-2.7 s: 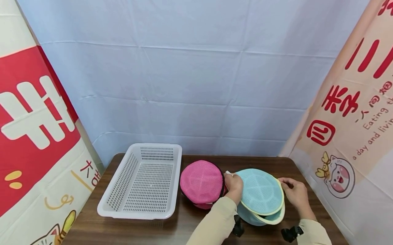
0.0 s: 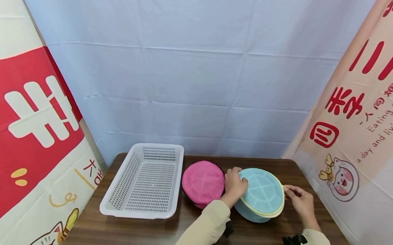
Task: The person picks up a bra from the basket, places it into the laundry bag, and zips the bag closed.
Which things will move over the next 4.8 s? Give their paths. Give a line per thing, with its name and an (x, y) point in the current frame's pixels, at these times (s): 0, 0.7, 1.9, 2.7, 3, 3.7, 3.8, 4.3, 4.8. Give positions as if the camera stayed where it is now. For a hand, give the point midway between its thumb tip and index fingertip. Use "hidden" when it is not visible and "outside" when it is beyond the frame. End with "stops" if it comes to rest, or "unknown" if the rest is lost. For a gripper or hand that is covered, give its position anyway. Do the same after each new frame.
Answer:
left hand: (248, 174) (249, 171) (245, 175) (241, 174) (239, 174) (240, 179) (241, 180) (243, 180) (246, 180)

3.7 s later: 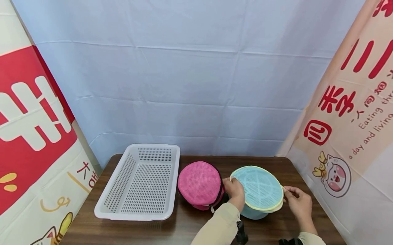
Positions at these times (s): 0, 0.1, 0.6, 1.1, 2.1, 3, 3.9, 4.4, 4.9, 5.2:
light blue mesh laundry bag with yellow zipper: (257, 191) (257, 191) (258, 191) (258, 192) (256, 192) (257, 196) stops
left hand: (236, 178) (237, 179) (239, 179) (242, 179) (242, 169) (247, 172) (243, 173) (243, 175) (239, 177) (238, 177)
right hand: (288, 187) (288, 188) (288, 188) (286, 187) (284, 181) (280, 179) (279, 181) (282, 182) (287, 187) (288, 188)

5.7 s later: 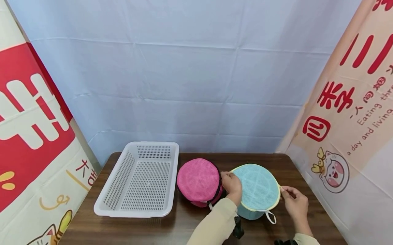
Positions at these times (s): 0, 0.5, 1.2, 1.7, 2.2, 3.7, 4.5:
light blue mesh laundry bag with yellow zipper: (255, 191) (255, 190) (256, 190) (255, 190) (253, 189) (254, 194) (259, 198)
left hand: (235, 174) (234, 173) (240, 173) (245, 163) (247, 163) (248, 169) (244, 174)
right hand: (286, 188) (287, 188) (286, 187) (284, 184) (281, 182) stops

